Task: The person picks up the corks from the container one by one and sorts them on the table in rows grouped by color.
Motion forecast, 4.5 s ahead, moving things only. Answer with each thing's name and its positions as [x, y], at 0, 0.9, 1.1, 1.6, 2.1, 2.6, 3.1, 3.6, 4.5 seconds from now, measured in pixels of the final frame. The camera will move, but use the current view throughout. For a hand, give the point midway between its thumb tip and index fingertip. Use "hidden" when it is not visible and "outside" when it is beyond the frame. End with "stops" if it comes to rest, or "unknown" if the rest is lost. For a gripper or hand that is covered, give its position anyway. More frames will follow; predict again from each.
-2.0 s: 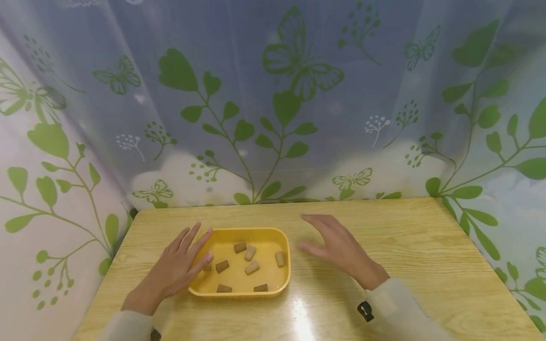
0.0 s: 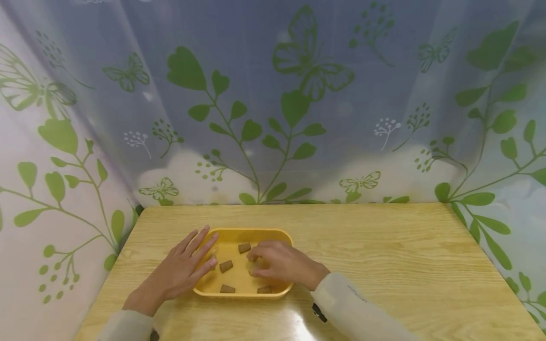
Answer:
light tan cork: [253, 270] [254, 270] [254, 270] [260, 255] [289, 240] [317, 238] [325, 249] [324, 252] [325, 253]
right hand: [252, 261] [256, 266] [255, 264] [263, 253] [289, 239] [316, 236] [324, 244] [322, 246] [321, 249]

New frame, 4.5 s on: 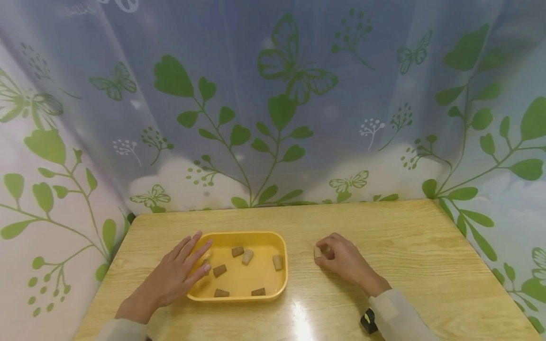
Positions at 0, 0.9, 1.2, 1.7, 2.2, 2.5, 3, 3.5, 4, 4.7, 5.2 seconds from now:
light tan cork: [247, 257] [247, 257] [247, 257] [247, 257] [247, 257] [247, 257] [247, 257] [247, 257] [247, 253] [246, 252] [259, 245]
right hand: [314, 249] [314, 249] [312, 247] [304, 237] [277, 237] [259, 243] [246, 247] [249, 255] [251, 257] [246, 250] [259, 241]

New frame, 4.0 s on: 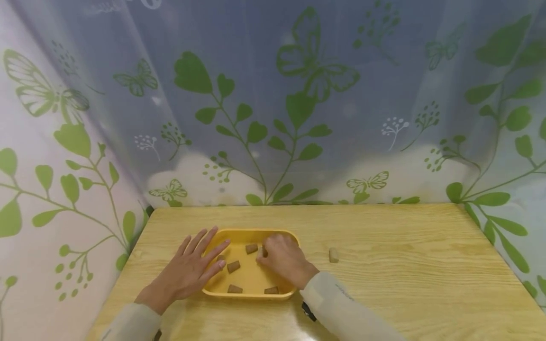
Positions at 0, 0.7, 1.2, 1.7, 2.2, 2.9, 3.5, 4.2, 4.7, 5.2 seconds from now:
light tan cork: [261, 251] [260, 250] [273, 244] [291, 239] [313, 237] [334, 241] [347, 248] [349, 253] stops
right hand: [264, 255] [260, 248] [273, 240] [291, 236] [311, 234] [332, 238] [344, 244] stops

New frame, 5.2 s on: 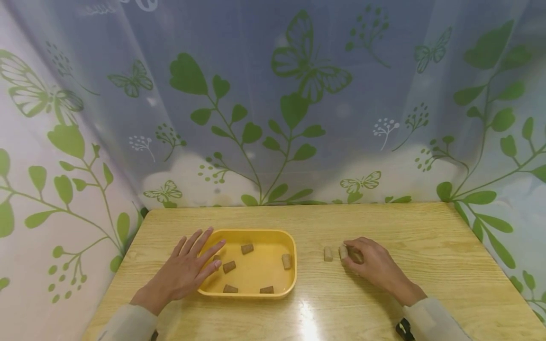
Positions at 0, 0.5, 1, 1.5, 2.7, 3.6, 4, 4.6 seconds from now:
right hand: [339, 247] [337, 242] [317, 237] [292, 239] [280, 247] [289, 256] [289, 256] [283, 253]

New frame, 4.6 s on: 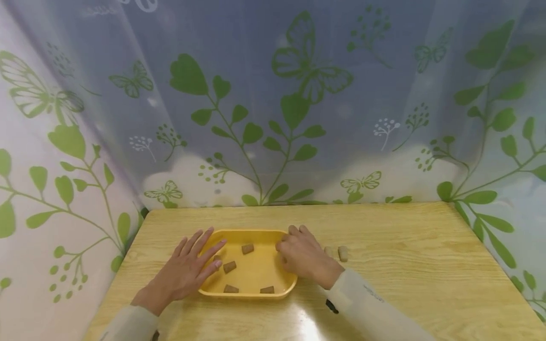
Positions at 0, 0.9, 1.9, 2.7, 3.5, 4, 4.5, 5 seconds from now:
light tan cork: [282, 258] [282, 246] [326, 239] [352, 245] [358, 253] stops
right hand: [283, 253] [281, 242] [322, 235] [348, 240] [354, 248] stops

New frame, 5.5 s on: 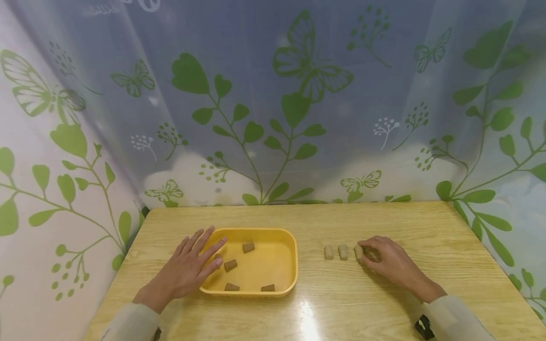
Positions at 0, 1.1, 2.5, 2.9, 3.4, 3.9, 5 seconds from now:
dark brown cork: [268, 288] [268, 288] [268, 288] [268, 288] [268, 288] [268, 288] [260, 279]
right hand: [354, 248] [340, 238] [271, 258] [267, 267] [263, 276] [264, 279] [261, 275]

